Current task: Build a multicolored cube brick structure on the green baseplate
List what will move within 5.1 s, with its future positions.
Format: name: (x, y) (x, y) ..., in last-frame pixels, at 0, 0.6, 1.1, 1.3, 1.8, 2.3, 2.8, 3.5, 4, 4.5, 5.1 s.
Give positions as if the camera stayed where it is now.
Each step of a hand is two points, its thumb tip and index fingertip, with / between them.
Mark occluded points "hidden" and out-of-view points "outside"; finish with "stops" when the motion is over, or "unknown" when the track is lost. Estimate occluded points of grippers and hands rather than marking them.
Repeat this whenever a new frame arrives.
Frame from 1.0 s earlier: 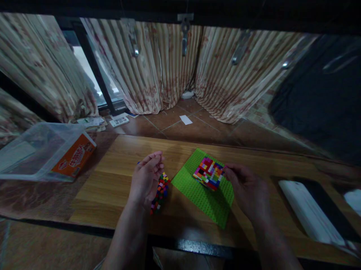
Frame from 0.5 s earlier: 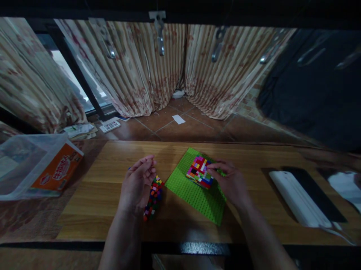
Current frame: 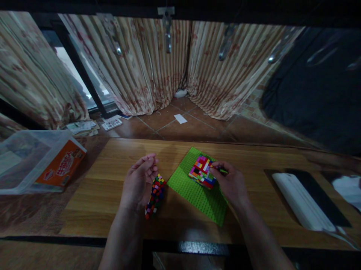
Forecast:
small blue brick: hidden hidden hidden hidden (160, 196) (165, 194) (206, 172) (212, 170) (218, 167) hidden hidden
left hand: (156, 160)/(155, 156) (157, 160)/(155, 156) (134, 157)/(132, 155) (133, 158)/(132, 155) (131, 158)/(130, 156) (134, 159)/(133, 156) (147, 161)/(146, 156) (152, 161)/(152, 156) stops
right hand: (211, 168)/(212, 167) (210, 168)/(211, 169) (212, 168)/(213, 168) (186, 184)/(184, 184) (162, 199)/(159, 198) (166, 198)/(160, 193) (208, 176)/(204, 172) (214, 171)/(213, 171) (219, 165)/(219, 166) (213, 164)/(213, 164) (212, 165)/(213, 165)

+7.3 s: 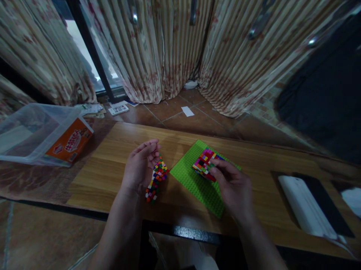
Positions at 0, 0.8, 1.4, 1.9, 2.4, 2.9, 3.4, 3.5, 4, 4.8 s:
left hand: (158, 146)/(158, 142) (157, 145)/(157, 142) (157, 145)/(156, 142) (158, 145)/(157, 143) (158, 145)/(156, 142) (152, 145)/(152, 142) (150, 143)/(151, 142) (150, 143)/(151, 142) (153, 144)/(152, 142) (157, 146)/(157, 141)
right hand: (211, 167)/(210, 162) (217, 166)/(214, 166) (216, 165)/(217, 164) (218, 159)/(219, 159) (216, 160)/(217, 158) (173, 192)/(170, 191) (151, 203)/(154, 200) (156, 199)/(157, 197) (170, 187)/(163, 187) (232, 164)/(235, 161)

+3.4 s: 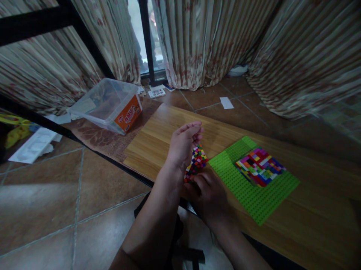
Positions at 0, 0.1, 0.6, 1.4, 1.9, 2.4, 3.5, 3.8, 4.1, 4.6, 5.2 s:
small green brick: hidden hidden hidden (296, 170) (280, 171) (277, 170) hidden hidden hidden hidden hidden
left hand: (201, 126)/(202, 125) (201, 126)/(201, 124) (203, 127)/(203, 125) (207, 130)/(206, 125) (207, 129)/(206, 126) (207, 129)/(206, 125) (211, 130)/(208, 127) (209, 130)/(207, 126) (208, 129)/(206, 126) (170, 114)/(167, 112) (148, 111)/(148, 110)
right hand: (188, 182)/(189, 180) (193, 180)/(192, 179) (209, 173)/(202, 172) (301, 170)/(302, 168) (285, 173)/(282, 172) (279, 171)/(280, 171) (288, 169)/(282, 175) (290, 163)/(285, 165) (248, 173)/(271, 153) (243, 175)/(265, 152) (185, 163)/(182, 158)

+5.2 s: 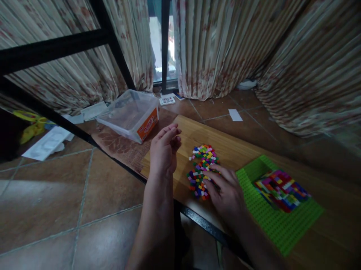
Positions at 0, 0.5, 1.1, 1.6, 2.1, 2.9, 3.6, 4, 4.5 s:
small white brick: (223, 188) (223, 188) (223, 188) (223, 188) (223, 188) (223, 188) (223, 188) (226, 187) (297, 199)
left hand: (179, 129)/(176, 126) (173, 129)/(171, 126) (264, 165)/(258, 162) (289, 183)/(284, 180) (285, 180)/(278, 176) (274, 171)/(266, 167) (230, 143)/(229, 140) (234, 145)/(231, 142) (235, 146)/(233, 143)
right hand: (206, 180)/(203, 173) (214, 170)/(211, 167) (311, 201)/(306, 201) (301, 192)/(298, 192) (296, 189)/(294, 191) (339, 202)/(331, 201) (225, 194)/(224, 188) (228, 191)/(224, 190) (301, 203)/(296, 197)

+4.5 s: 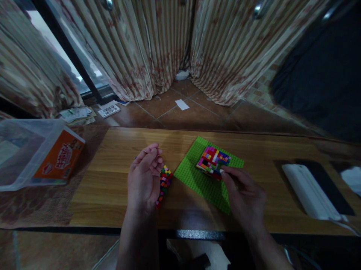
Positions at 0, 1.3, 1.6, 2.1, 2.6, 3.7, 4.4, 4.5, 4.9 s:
small white brick: (222, 171) (228, 161) hidden hidden hidden hidden hidden hidden hidden
small dark green brick: hidden hidden hidden hidden hidden (174, 186) (224, 173) (231, 171) (227, 168)
right hand: (224, 174)/(221, 170) (229, 160)/(229, 158) (228, 160)/(229, 158) (233, 160)/(234, 157) (186, 191)/(181, 188) (177, 190)/(175, 185) (226, 178)/(225, 173) (232, 174)/(231, 171) (228, 169)/(229, 166)

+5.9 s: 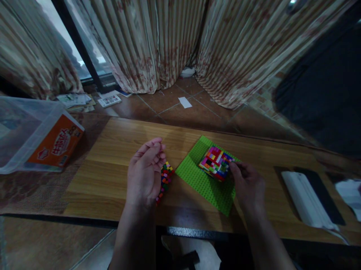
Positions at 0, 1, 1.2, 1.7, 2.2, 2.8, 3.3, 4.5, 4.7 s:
small red brick: hidden hidden hidden hidden (171, 184) (215, 166) (223, 166) (224, 163) hidden
left hand: (163, 145)/(160, 141) (158, 145)/(157, 141) (153, 144)/(154, 141) stops
right hand: (231, 163)/(231, 165) (249, 163)/(239, 166) (218, 173)/(216, 171) (170, 190)/(164, 178) (173, 187)/(171, 186) (219, 174)/(216, 167) (225, 168)/(223, 167) (226, 165)/(228, 163) (226, 163)/(228, 162)

